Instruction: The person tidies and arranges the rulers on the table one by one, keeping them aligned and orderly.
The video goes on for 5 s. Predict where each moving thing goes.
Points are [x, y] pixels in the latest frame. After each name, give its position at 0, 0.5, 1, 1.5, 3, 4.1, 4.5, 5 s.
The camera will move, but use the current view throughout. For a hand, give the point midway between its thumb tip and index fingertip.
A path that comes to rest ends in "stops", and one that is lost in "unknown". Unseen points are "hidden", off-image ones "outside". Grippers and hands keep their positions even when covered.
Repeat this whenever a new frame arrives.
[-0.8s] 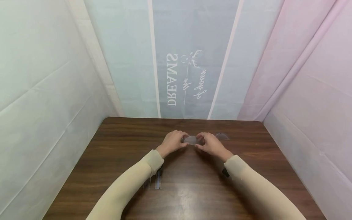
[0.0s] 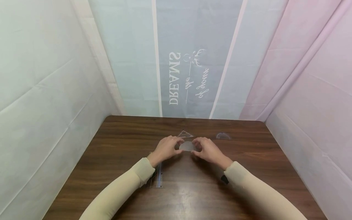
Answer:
clear protractor: [187, 146] [185, 153] [182, 161] [181, 168] [178, 181] stops
left hand: [187, 147] [183, 154] [181, 163] [179, 168] [176, 182] [176, 182] [177, 180] [182, 174]
right hand: [195, 149] [192, 156] [189, 163] [188, 170] [184, 183] [185, 183] [185, 183] [188, 177]

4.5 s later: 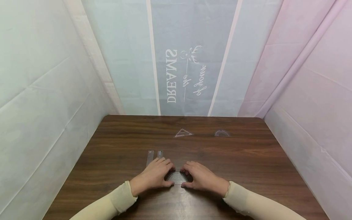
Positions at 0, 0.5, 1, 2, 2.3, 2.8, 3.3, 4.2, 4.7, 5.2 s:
left hand: [176, 179] [180, 172] [188, 162] [205, 146] [210, 144] [214, 143] [215, 141] [218, 137] stops
right hand: [184, 181] [187, 175] [196, 164] [217, 147] [220, 143] [225, 139] [227, 136] stops

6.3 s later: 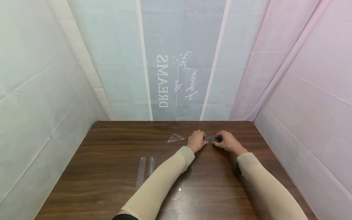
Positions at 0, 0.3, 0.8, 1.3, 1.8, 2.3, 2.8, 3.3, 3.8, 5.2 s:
purple-tinted protractor: [211, 139] [208, 139] [202, 138] [197, 141] [193, 146] [192, 155] [192, 161] [192, 167] [193, 173] [194, 183]
left hand: [210, 141] [207, 139] [201, 139] [196, 142] [193, 147] [192, 157] [192, 163] [192, 169] [193, 175] [193, 186]
right hand: [217, 142] [215, 141] [209, 140] [204, 143] [201, 149] [200, 158] [200, 164] [201, 170] [201, 176] [201, 185]

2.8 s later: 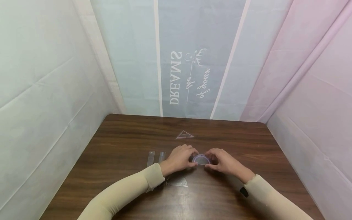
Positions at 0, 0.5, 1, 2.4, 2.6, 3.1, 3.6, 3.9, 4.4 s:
purple-tinted protractor: [201, 159] [201, 166] [202, 172] [202, 181] stops
left hand: [201, 161] [201, 167] [201, 174] [201, 184] [201, 184] [201, 184] [201, 183] [201, 183] [201, 180]
right hand: [209, 163] [210, 169] [209, 175] [209, 184] [209, 184] [209, 184] [209, 184] [209, 184] [208, 181]

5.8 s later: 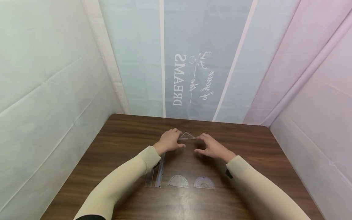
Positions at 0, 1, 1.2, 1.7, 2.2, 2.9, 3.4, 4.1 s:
right hand: [198, 146] [194, 139] stops

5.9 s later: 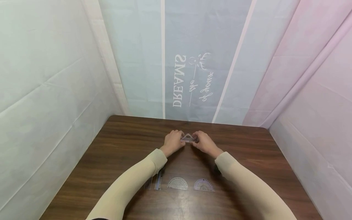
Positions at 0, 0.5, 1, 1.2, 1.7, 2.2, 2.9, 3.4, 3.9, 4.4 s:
clear triangular set square: [188, 139] [189, 140] [192, 143] [194, 145] [198, 151] [202, 157] [210, 165] [215, 170] [219, 176] [224, 182]
left hand: [186, 140] [188, 142] [191, 144] [193, 147] [198, 153] [202, 160] [210, 167] [215, 173] [219, 179] [222, 186]
right hand: [195, 141] [197, 142] [200, 146] [202, 148] [206, 155] [211, 161] [219, 169] [224, 174] [228, 180] [233, 186]

